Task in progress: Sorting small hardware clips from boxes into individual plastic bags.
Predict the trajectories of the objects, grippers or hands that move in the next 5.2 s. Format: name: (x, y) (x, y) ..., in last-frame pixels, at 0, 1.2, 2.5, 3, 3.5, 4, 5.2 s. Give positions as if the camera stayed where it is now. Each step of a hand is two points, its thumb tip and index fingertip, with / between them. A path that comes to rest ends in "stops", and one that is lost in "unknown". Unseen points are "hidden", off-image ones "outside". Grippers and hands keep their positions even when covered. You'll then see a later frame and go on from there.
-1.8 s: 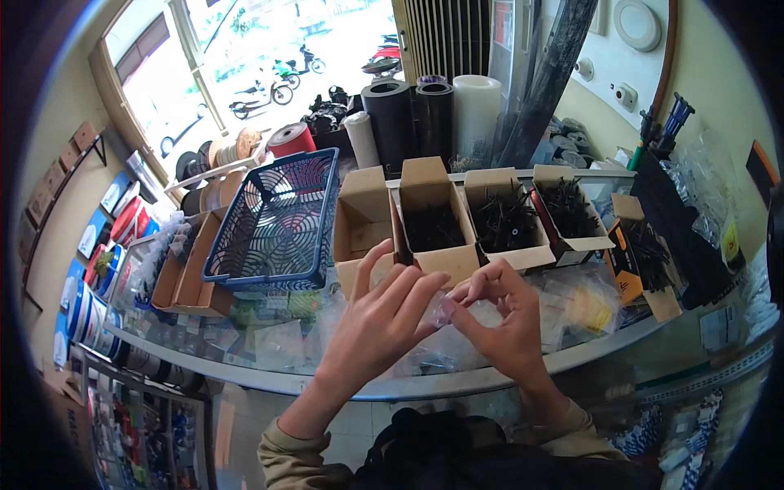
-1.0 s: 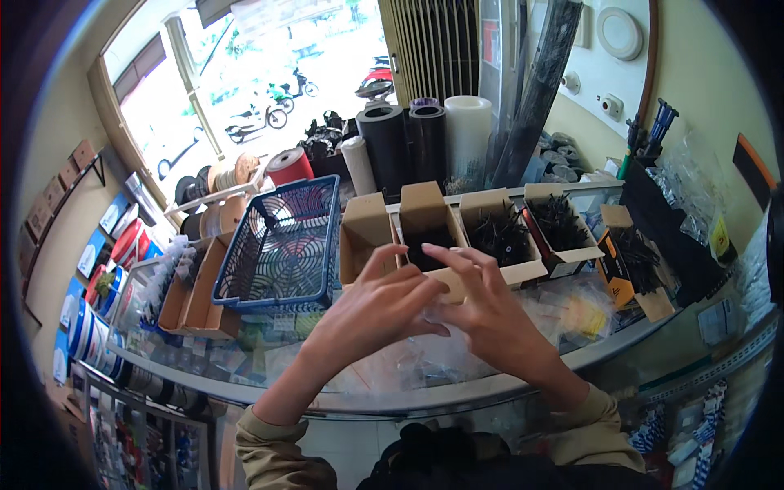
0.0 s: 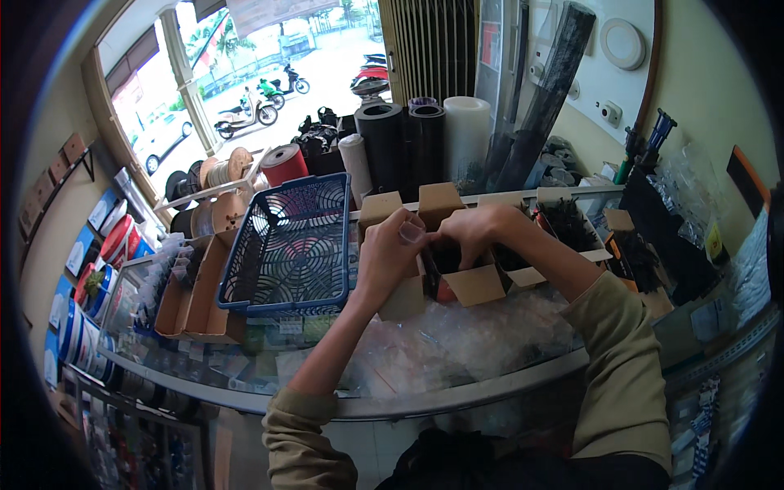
bunch of small black screws: hidden hidden hidden hidden hidden (434, 237) (430, 201)
left hand: (435, 234)/(416, 230) (430, 248)/(419, 234) (428, 249)/(418, 235) (429, 248)/(419, 234) (429, 247)/(420, 235) (433, 245)/(422, 233) (442, 244)/(427, 238)
right hand: (465, 275)/(447, 245) (432, 259)/(428, 234) (425, 259)/(427, 239) (427, 257)/(427, 239) (429, 254)/(422, 236) (438, 248)/(437, 236) (442, 200)/(435, 194)

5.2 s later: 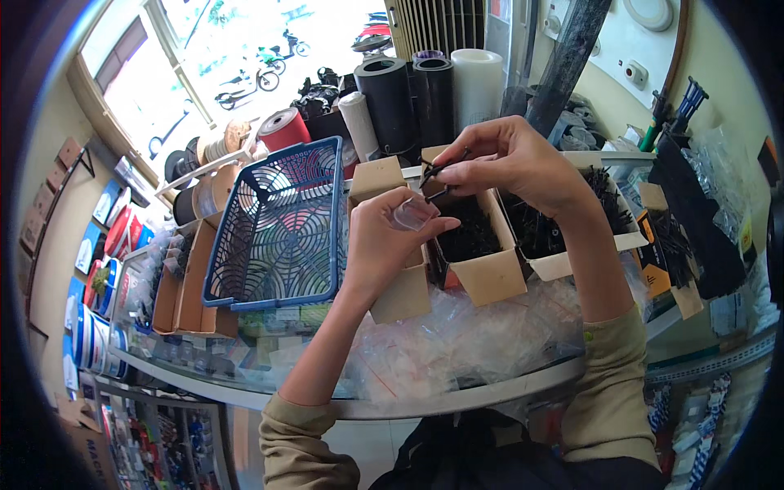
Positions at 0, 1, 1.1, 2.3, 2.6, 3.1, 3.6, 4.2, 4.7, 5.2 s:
small clear zip bag: (414, 214) (419, 223) (417, 222) (411, 222) (385, 212) (406, 217) stops
bunch of small black screws: (431, 175) (418, 211) (418, 209) (415, 215) hidden hidden hidden hidden hidden hidden
left hand: (450, 225)/(431, 217) (464, 229)/(444, 213) (464, 228)/(445, 212) (449, 228)/(441, 207) (439, 206)/(423, 203) (443, 217)/(429, 214) unknown
right hand: (447, 174)/(438, 165) (437, 216)/(429, 204) (435, 215)/(429, 203) (430, 212)/(420, 204) (453, 180)/(440, 169) (453, 249)/(439, 228) (449, 258)/(436, 237) (446, 264)/(431, 234) (446, 264)/(429, 235) (452, 250)/(433, 225)

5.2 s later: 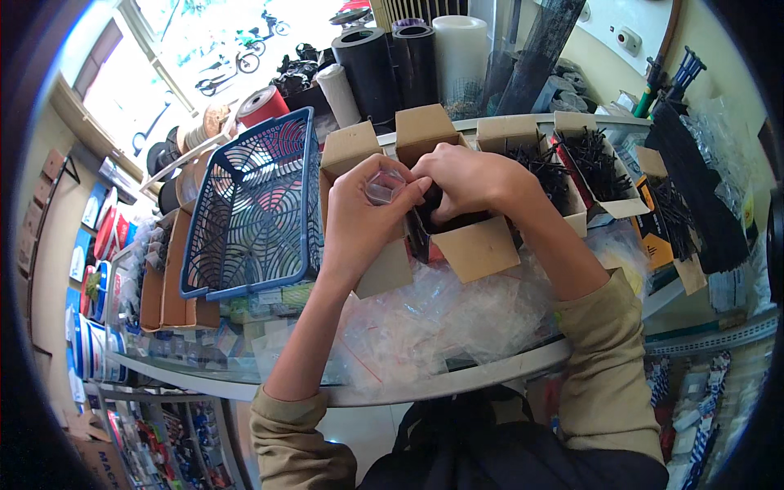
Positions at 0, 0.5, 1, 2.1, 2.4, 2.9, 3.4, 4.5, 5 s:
small clear zip bag: (383, 187) (388, 188) (394, 192) (393, 192) (388, 196) (392, 198) (382, 195) (358, 175) (359, 177)
bunch of small black screws: hidden (431, 165) (422, 151) (398, 176) (390, 184) (398, 189) (383, 187) hidden hidden
left hand: (425, 186)/(409, 184) (428, 189)/(410, 186) (440, 198)/(417, 189) (443, 201)/(428, 186) (437, 204)/(425, 186) (443, 208)/(428, 190) (429, 204)/(418, 185) (404, 164)/(386, 175) (406, 168)/(390, 176)
right hand: (435, 219)/(414, 193) (441, 167)/(433, 158) (430, 147)/(418, 140) (407, 173)/(404, 161) (406, 183)/(398, 170) (417, 192)/(401, 182) (401, 185)/(386, 167) (432, 224)/(426, 198) (430, 233)/(423, 191)

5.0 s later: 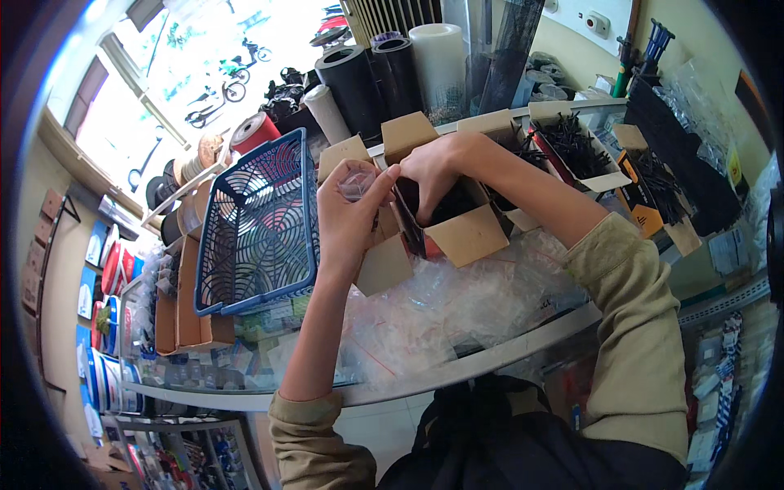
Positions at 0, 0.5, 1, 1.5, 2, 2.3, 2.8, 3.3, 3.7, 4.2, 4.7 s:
small clear zip bag: (355, 184) (358, 185) (363, 187) (370, 187) (385, 194) (378, 191) (370, 193) (369, 192) (365, 190) (364, 190) (356, 189)
bunch of small black screws: hidden hidden hidden (412, 165) (404, 147) (379, 161) (372, 180) (361, 182) hidden hidden hidden
left hand: (396, 171)/(384, 180) (398, 172)/(387, 181) (404, 173)/(389, 181) (414, 182)/(391, 186) (427, 201)/(403, 194) (426, 195)/(407, 187) (421, 190)/(406, 184) (420, 185)/(403, 184) (420, 185)/(403, 185) (419, 183)/(404, 182) (413, 183)/(394, 172)
right hand: (427, 231)/(417, 193) (430, 222)/(411, 194) (426, 206)/(409, 187) (421, 176)/(416, 165) (408, 157)/(400, 146) (382, 176)/(378, 162) (386, 181)/(375, 174) (377, 184)/(376, 166) (371, 182)/(376, 162) (378, 177)/(372, 167) (387, 187)/(382, 174)

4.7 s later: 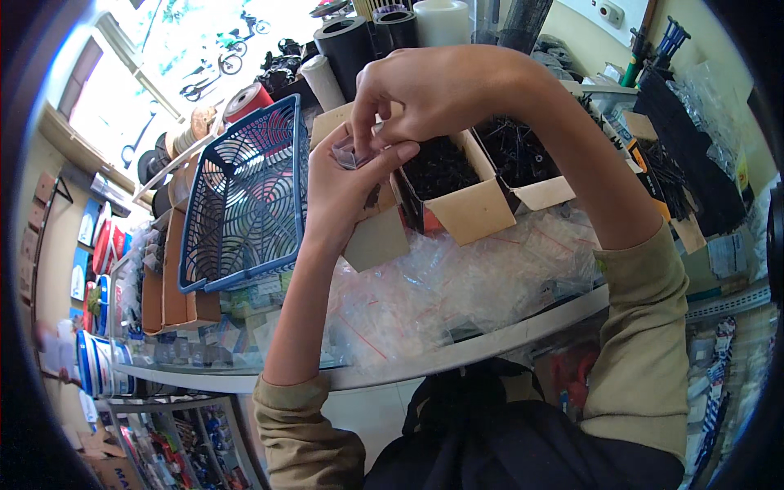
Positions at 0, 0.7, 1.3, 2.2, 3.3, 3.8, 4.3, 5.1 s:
small clear zip bag: (350, 157) (384, 113) (358, 144) (351, 143) (359, 141) (363, 139) (369, 136) (386, 144)
left hand: (413, 152)/(392, 140) (411, 146)/(369, 112) (400, 136)/(386, 141) (394, 131)/(385, 145) (401, 132)/(392, 143) (405, 134)/(392, 142) (407, 132)/(396, 140) (425, 149)/(401, 147)
right hand: (384, 155)/(379, 141) (383, 92)/(377, 78) (387, 92)/(396, 81) (436, 198)/(423, 165) (453, 191)/(443, 165) (457, 198)/(444, 164) (466, 170)/(439, 156) (432, 113)/(437, 103)

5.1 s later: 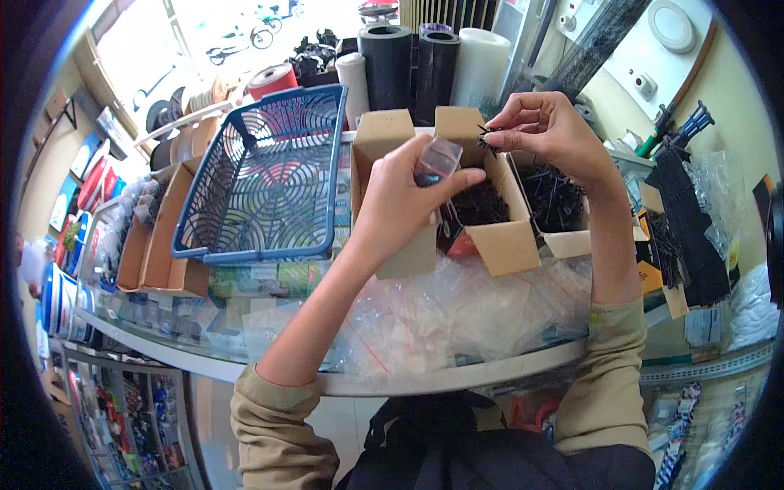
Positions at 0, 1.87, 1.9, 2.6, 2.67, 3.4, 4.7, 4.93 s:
small clear zip bag: (436, 163) (426, 190) (425, 192) (450, 131) (484, 119) (440, 167) (419, 162) (427, 168)
bunch of small black screws: (486, 137) (449, 190) (448, 192) hidden hidden hidden hidden hidden
bunch of small black screws: hidden hidden hidden hidden hidden hidden (467, 167) (466, 141)
left hand: (474, 178)/(448, 170) (459, 211)/(449, 176) (460, 213)/(449, 176) (462, 183)/(434, 137) (460, 177)/(431, 130) (467, 169)/(456, 139) (469, 180)/(433, 166) (474, 191)/(441, 172)
right hand: (487, 147)/(492, 139) (462, 193)/(456, 189) (460, 191)/(454, 188) (476, 125)/(482, 115) (498, 98)/(502, 87) (455, 153)/(456, 145) (480, 168)/(472, 159) (485, 143)/(477, 134)

